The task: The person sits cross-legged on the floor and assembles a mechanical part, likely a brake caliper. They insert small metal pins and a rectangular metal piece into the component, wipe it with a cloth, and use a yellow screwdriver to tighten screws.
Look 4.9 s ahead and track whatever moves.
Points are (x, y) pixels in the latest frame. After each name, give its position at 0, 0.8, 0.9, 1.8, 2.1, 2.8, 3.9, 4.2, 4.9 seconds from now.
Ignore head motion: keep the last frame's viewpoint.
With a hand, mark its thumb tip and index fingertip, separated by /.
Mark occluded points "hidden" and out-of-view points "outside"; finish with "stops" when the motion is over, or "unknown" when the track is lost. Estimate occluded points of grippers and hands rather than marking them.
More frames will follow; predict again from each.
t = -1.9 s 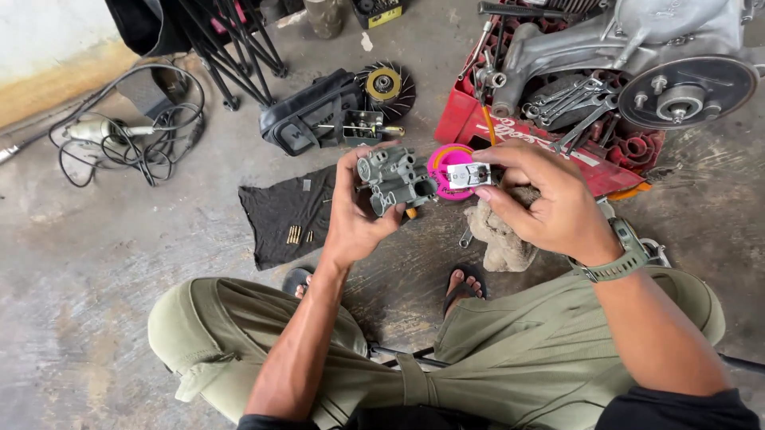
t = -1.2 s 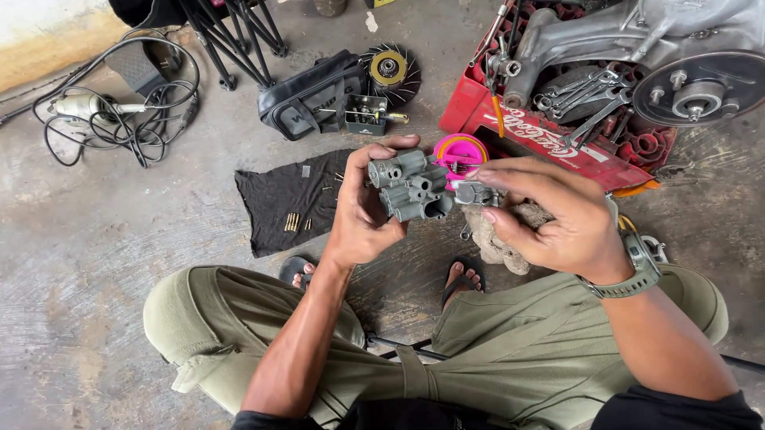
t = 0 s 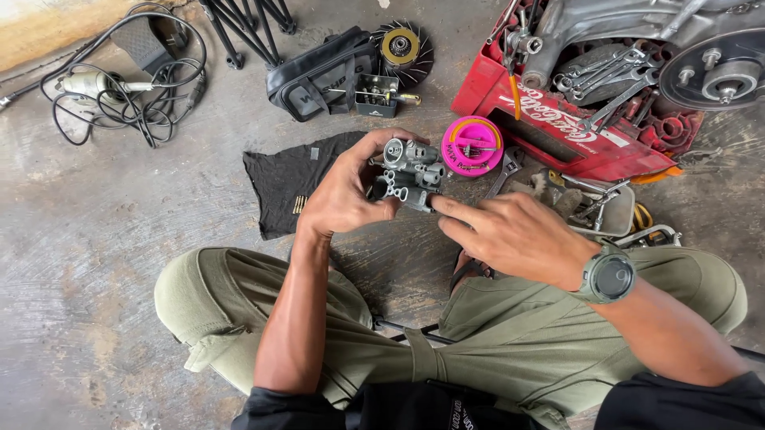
grey carburetor body: (410, 173) (414, 168) (415, 169) (422, 172) (422, 172) (406, 173) (403, 180) (424, 180) (428, 181)
rectangular metal throttle slide: hidden (482, 194) (476, 197) (466, 208) (466, 207) (490, 203) (485, 219) (485, 217) (470, 214)
beige rag: (544, 197) (516, 231) (513, 232) (504, 229) (505, 230) (532, 225) (521, 237) (528, 239) (517, 242)
left hand: (404, 203)/(413, 136) (400, 200)/(408, 132) (401, 203)/(408, 134) (414, 202)/(412, 140) (415, 206)/(408, 140) (380, 200)/(414, 137) (378, 209)/(410, 139) (416, 214)/(417, 142) (425, 214)/(422, 144)
right hand: (465, 232)/(448, 225) (487, 209)/(492, 180) (481, 210)/(484, 180) (466, 220)/(467, 193) (464, 223)/(473, 197) (492, 216)/(489, 178) (485, 234)/(491, 201) (487, 228)/(490, 196) (480, 229)/(479, 195)

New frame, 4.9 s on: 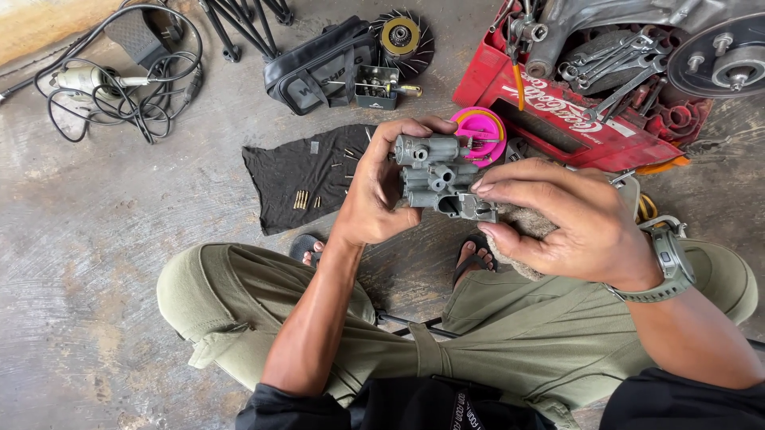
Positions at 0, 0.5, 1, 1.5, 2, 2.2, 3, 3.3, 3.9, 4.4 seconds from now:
grey carburetor body: (433, 174) (425, 173) (410, 168) (390, 177) (404, 190) (404, 190) (416, 174) (422, 169) stops
rectangular metal throttle slide: (477, 208) (479, 227) (489, 223) (477, 237) (466, 265) (466, 264) (508, 186) (471, 206) (464, 204) (464, 199)
beige rag: (526, 236) (540, 274) (526, 262) (520, 271) (511, 287) (512, 287) (509, 228) (515, 229) (509, 171) (509, 170)
left hand: (430, 208)/(427, 136) (423, 213)/(413, 133) (414, 214)/(397, 129) (361, 221)/(390, 127) (359, 224)/(415, 136) (361, 225)/(417, 135) (407, 206)/(402, 132) (416, 207)/(410, 131) (420, 199)/(409, 130) (416, 195)/(405, 127)
right hand: (487, 223)/(486, 188) (496, 233)/(463, 184) (504, 221)/(457, 188) (499, 242)/(489, 199) (484, 275)/(456, 232) (483, 273)/(457, 233) (517, 208)/(548, 164) (475, 226)/(504, 194) (470, 225)/(488, 207) (469, 219)/(491, 201)

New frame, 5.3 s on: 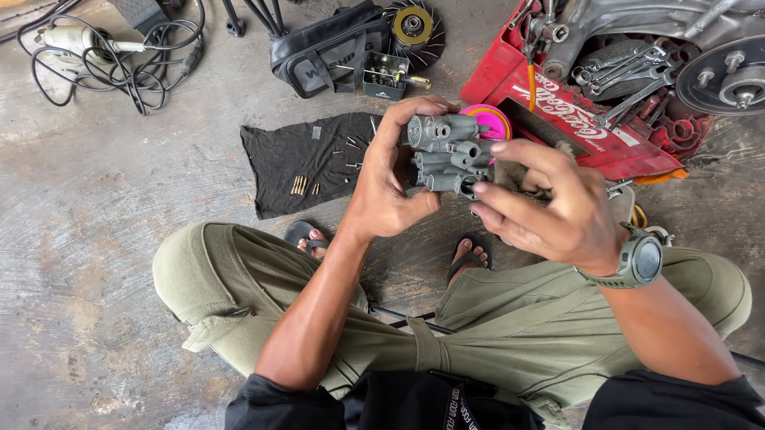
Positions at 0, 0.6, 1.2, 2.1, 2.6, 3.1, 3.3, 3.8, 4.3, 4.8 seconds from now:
grey carburetor body: (448, 155) (458, 162) (461, 172) (446, 132) (480, 127) (482, 137) (485, 140) (484, 139) (485, 153) (489, 159)
beige rag: (526, 177) (513, 232) (508, 235) (494, 221) (486, 222) (490, 226) (490, 228) (487, 230) (493, 237) (497, 234)
left hand: (442, 190)/(439, 113) (443, 167)/(454, 132) (448, 151)/(467, 165) (469, 167)/(418, 82) (462, 189)/(434, 88) (461, 177)/(443, 99) (466, 183)/(445, 99) (464, 181)/(448, 98) (431, 187)/(456, 113) (435, 178)/(460, 118)
right hand: (479, 201)/(480, 188) (487, 188)/(484, 159) (482, 184)/(479, 151) (476, 178)/(484, 154) (510, 159)/(508, 155) (507, 181)/(506, 163) (508, 187)/(510, 167) (504, 188)/(504, 168) (504, 211)/(506, 188) (505, 207)/(512, 192)

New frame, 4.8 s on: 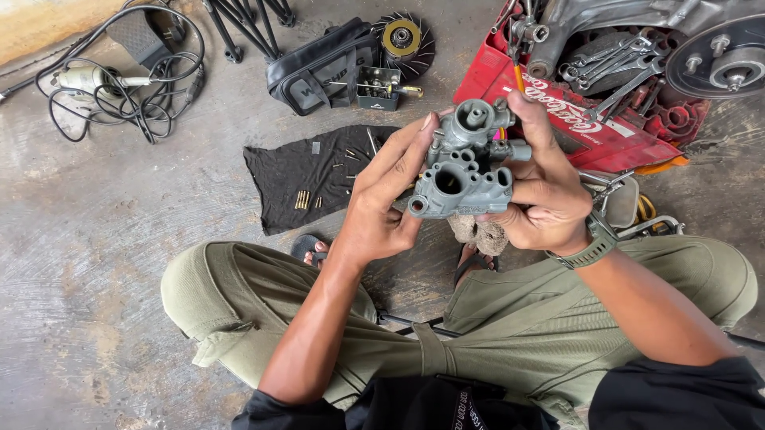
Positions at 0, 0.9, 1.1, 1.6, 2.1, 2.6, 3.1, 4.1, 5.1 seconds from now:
grey carburetor body: (465, 162) (463, 140) (467, 140) (464, 141) (459, 143) (443, 174) (368, 116) (388, 122) (391, 131)
beige rag: (480, 234) (481, 235) (488, 241) (487, 239) (488, 231) (481, 222) (607, 107) (385, 93) (397, 91)
left hand: (416, 185)/(432, 126) (457, 183)/(454, 164) (463, 180)/(452, 178) (459, 176)/(453, 176) (394, 139)/(444, 170) (401, 151)/(453, 146) (327, 119)/(373, 88) (357, 115)/(381, 111) (351, 122)/(389, 120)
right hand: (485, 208)/(492, 193) (489, 172)/(487, 136) (495, 162)/(490, 130) (490, 157)/(483, 129) (481, 162)/(478, 134) (444, 222)/(473, 187) (733, 37)/(687, 73) (469, 146)/(463, 133) (483, 154)/(491, 102)

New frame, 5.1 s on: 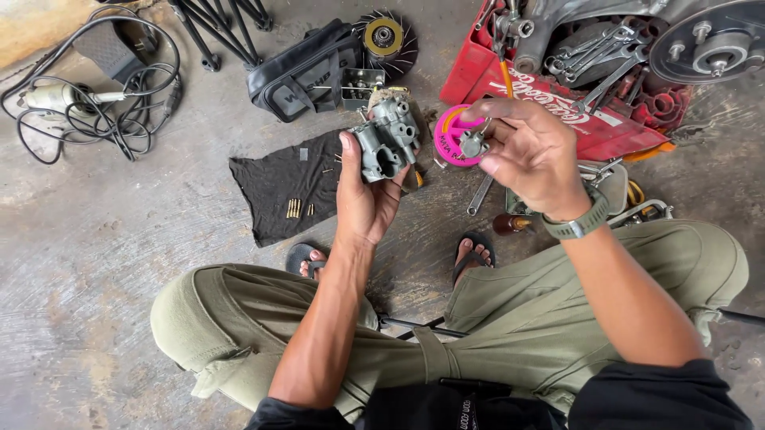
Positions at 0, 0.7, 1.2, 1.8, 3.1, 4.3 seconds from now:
grey carburetor body: (385, 139) (398, 147) (413, 152) (408, 149) (399, 156) (395, 146)
beige rag: (388, 98) (409, 107) (411, 104) (396, 103) (380, 91) (362, 100)
small metal carburetor cap with rod: (472, 143) (471, 169) (430, 189) (419, 179) (432, 192) (433, 178)
left hand: (343, 133)/(381, 127) (357, 140)/(399, 133) (374, 141)/(409, 144) (379, 149)/(396, 131) (376, 172)/(371, 118) (375, 150)/(357, 119)
right hand: (481, 157)/(486, 105) (475, 186)/(483, 145) (428, 207)/(439, 183) (423, 196)/(430, 173) (436, 204)/(444, 177) (441, 187)/(437, 163)

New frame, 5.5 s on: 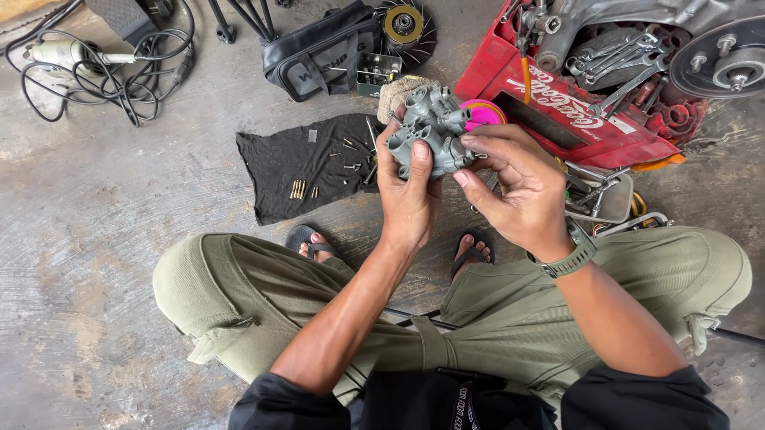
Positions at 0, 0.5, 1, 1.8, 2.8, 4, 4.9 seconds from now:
grey carburetor body: (428, 133) (440, 130) (455, 167) (445, 153) (392, 114) (401, 90) (396, 91)
beige rag: (403, 96) (404, 96) (436, 122) (421, 90) (371, 56) (393, 32) (382, 33)
small metal carburetor cap with rod: (463, 152) (474, 147) (482, 167) (469, 167) (408, 127) (413, 107) (410, 108)
left hand: (416, 145)/(396, 111) (401, 151)/(404, 115) (433, 155)/(440, 130) (454, 182)/(411, 105) (404, 142)/(355, 71) (409, 118)/(366, 55) (405, 117)/(361, 56)
right hand: (457, 173)/(468, 140) (463, 165)/(476, 132) (478, 181)/(474, 150) (477, 188)/(484, 136) (497, 139)/(492, 131) (504, 128)/(505, 124) (486, 133)/(493, 129)

